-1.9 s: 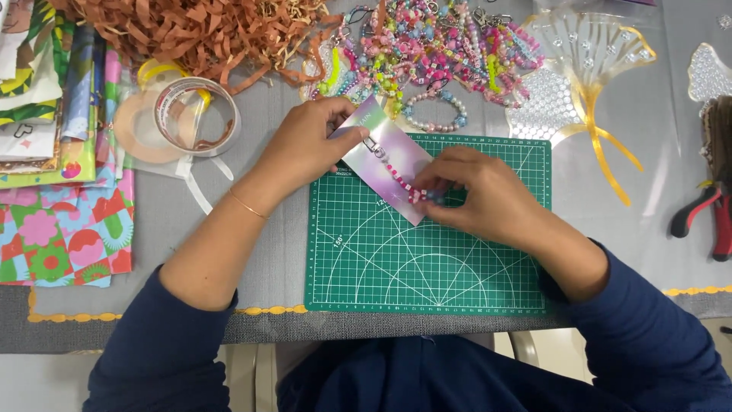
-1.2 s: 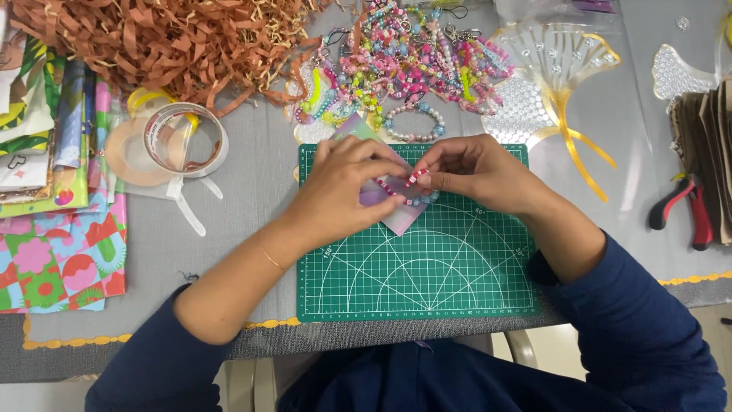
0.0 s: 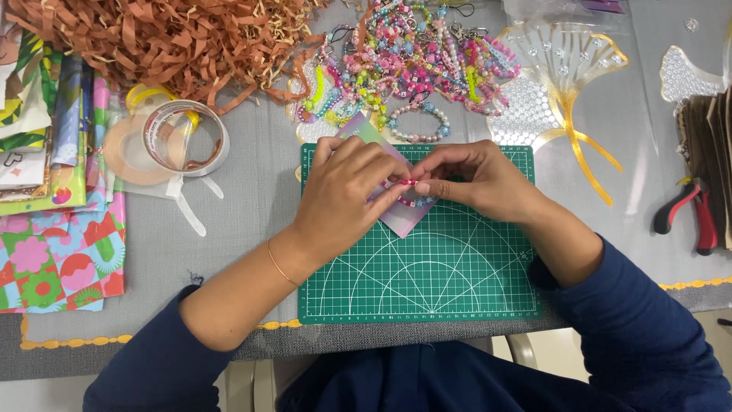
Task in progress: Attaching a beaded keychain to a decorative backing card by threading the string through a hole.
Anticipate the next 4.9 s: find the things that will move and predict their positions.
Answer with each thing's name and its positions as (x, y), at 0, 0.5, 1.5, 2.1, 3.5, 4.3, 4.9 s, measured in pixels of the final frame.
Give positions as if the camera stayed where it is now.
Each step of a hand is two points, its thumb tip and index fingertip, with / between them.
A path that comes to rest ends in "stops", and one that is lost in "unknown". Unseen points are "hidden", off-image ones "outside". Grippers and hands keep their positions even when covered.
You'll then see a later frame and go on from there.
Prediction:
purple gradient backing card: (381, 175) (381, 175) (381, 175) (381, 175) (381, 175) (385, 182) (384, 203)
pink and blue beaded keychain: (415, 196) (417, 196) (417, 197) (419, 198) (407, 195) (408, 190) (399, 195)
left hand: (407, 184)/(404, 179) (408, 186)/(408, 183) (409, 183)/(408, 185) (403, 170)/(399, 175) (371, 173)/(373, 164) stops
right hand: (411, 193)/(405, 184) (411, 195)/(408, 186) (414, 190)/(413, 184) (411, 185)/(411, 179) (410, 170)/(406, 167) (404, 172)/(403, 167) (389, 184)/(385, 181)

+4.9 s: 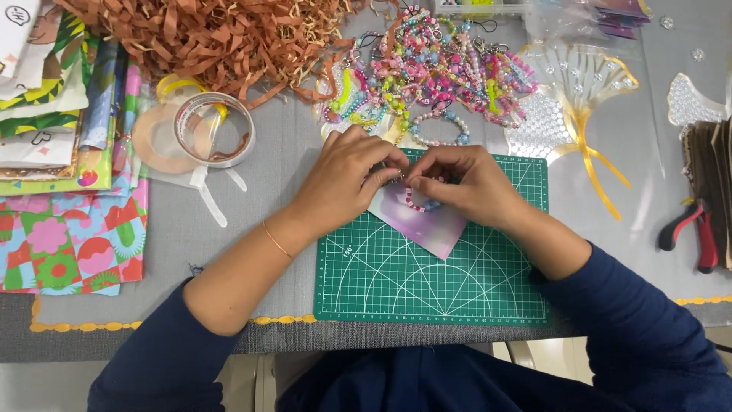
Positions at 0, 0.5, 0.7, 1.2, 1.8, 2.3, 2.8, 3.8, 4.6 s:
left hand: (400, 172)/(403, 167) (402, 173)/(404, 149) (403, 174)/(406, 149) (401, 175)/(401, 150) (400, 177)/(405, 152) (401, 175)/(403, 152) (394, 168)/(394, 139) (394, 168)/(387, 134) (396, 166)/(383, 129)
right hand: (412, 186)/(407, 183) (408, 176)/(404, 174) (410, 177)/(404, 174) (409, 180)/(404, 177) (412, 174)/(406, 171) (413, 177)/(412, 171) (413, 173)/(410, 170) (409, 168)/(406, 166) (414, 168)/(408, 164)

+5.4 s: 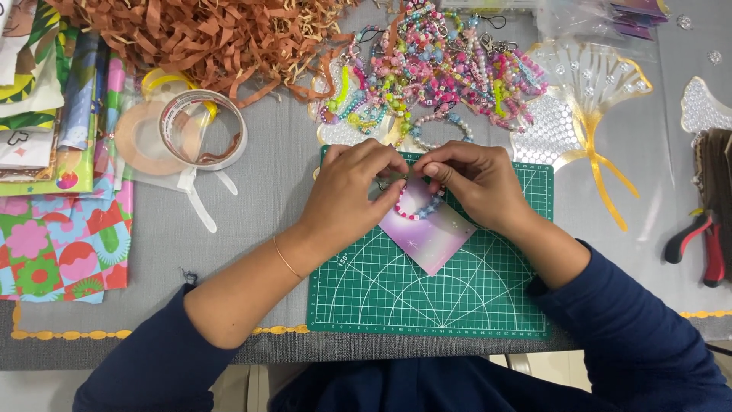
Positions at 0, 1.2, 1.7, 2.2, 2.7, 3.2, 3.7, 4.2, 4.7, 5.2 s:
left hand: (400, 184)/(403, 174) (409, 166)/(406, 169) (408, 166)/(403, 169) (401, 182)/(394, 177) (392, 180)/(392, 176) (398, 182)/(396, 175) (390, 182)/(391, 179) (389, 184)/(389, 180) (389, 196)/(390, 187) (391, 194)/(387, 186)
right hand: (425, 166)/(416, 166) (418, 176)/(408, 169) (418, 176)/(418, 171) (421, 177)/(422, 171) (414, 179)/(414, 177) (414, 176)/(413, 176) (411, 184)/(411, 183) (405, 189)/(407, 186) stops

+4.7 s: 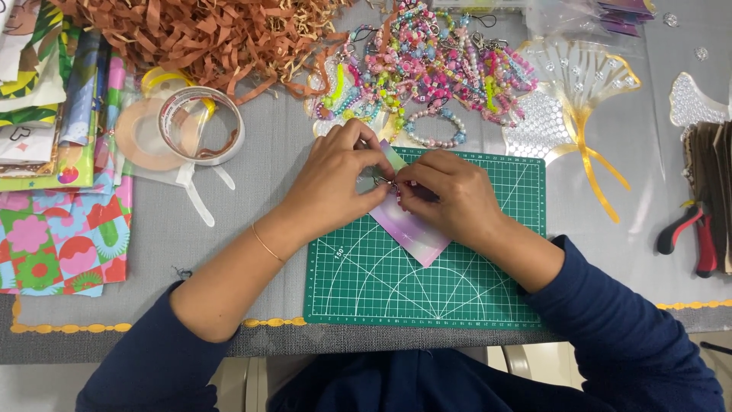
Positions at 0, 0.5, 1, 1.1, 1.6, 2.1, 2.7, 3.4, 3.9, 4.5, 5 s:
purple gradient backing card: (401, 204) (402, 203) (403, 203) (402, 202) (411, 207) (408, 207) (410, 206) (417, 219) (417, 214) (417, 218) (424, 206)
left hand: (384, 189)/(385, 181) (386, 188)/(383, 180) (390, 178)/(389, 180) (395, 176)/(394, 177) (398, 154)/(399, 164) (394, 163)/(380, 152) (397, 163)/(382, 154) (398, 170)/(386, 151) (390, 172)/(377, 157) (411, 171)/(396, 157) (412, 167)/(398, 154)
right hand: (398, 184)/(400, 180) (397, 184)/(399, 182) (402, 178)/(397, 171) (405, 177)/(398, 170) (398, 179)/(395, 173) (400, 174)/(396, 171) (412, 168)/(407, 166) (416, 174)/(412, 171) (388, 277)/(363, 275) (412, 182)/(414, 150) (413, 179)/(408, 170)

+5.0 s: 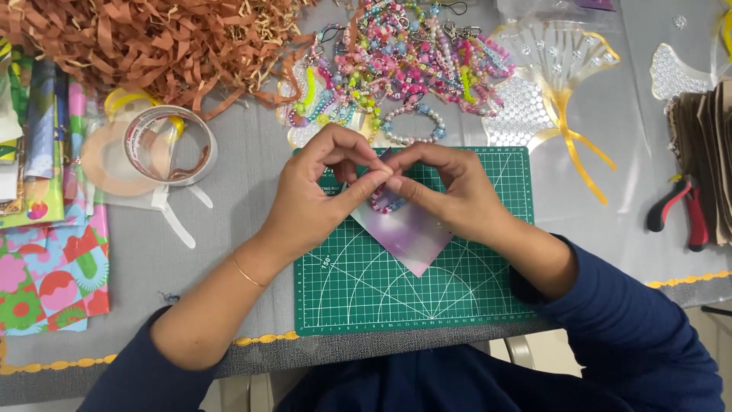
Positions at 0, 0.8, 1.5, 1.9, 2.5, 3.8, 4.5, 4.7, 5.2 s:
purple gradient backing card: (401, 213) (420, 196) (413, 188) (414, 196) (419, 199) (447, 189) (446, 179) stops
pink and blue beaded keychain: (385, 197) (400, 188) (386, 196) (375, 206) (369, 203) (365, 211) stops
left hand: (385, 174)/(370, 162) (411, 199)/(382, 193) (391, 183)/(388, 177) (384, 184)/(392, 183) (386, 186)/(390, 186) stops
right hand: (389, 185)/(384, 175) (400, 171)/(404, 168) (399, 173)/(396, 172) (399, 174)/(397, 174) (391, 178)/(390, 183) (382, 204)/(389, 209) (399, 184)/(403, 204) (395, 188)/(404, 202) (405, 177)/(408, 181)

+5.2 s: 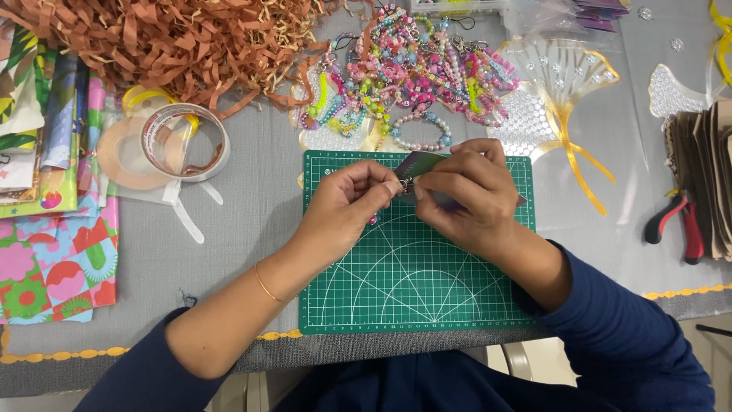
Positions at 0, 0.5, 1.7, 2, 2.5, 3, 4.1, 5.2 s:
purple gradient backing card: (456, 183) (452, 181) (439, 165) (442, 161) (452, 151) (460, 160) (447, 97) (428, 43)
pink and blue beaded keychain: (376, 211) (377, 209) (393, 197) (390, 197) (385, 191) (397, 189) (409, 186) (396, 188)
left hand: (394, 187)/(402, 192) (393, 183)/(400, 187) (376, 166)/(379, 169) (365, 158)/(370, 161) (360, 155)/(367, 154) (379, 185)/(384, 181) (415, 148)/(412, 145) (374, 100)/(378, 81)
right hand: (416, 180)/(418, 184) (411, 178)/(410, 181) (416, 172)/(412, 158) (415, 169)/(411, 150) (423, 157)/(420, 151) (432, 162)/(437, 158) (438, 142)/(435, 136) (419, 155)/(416, 149)

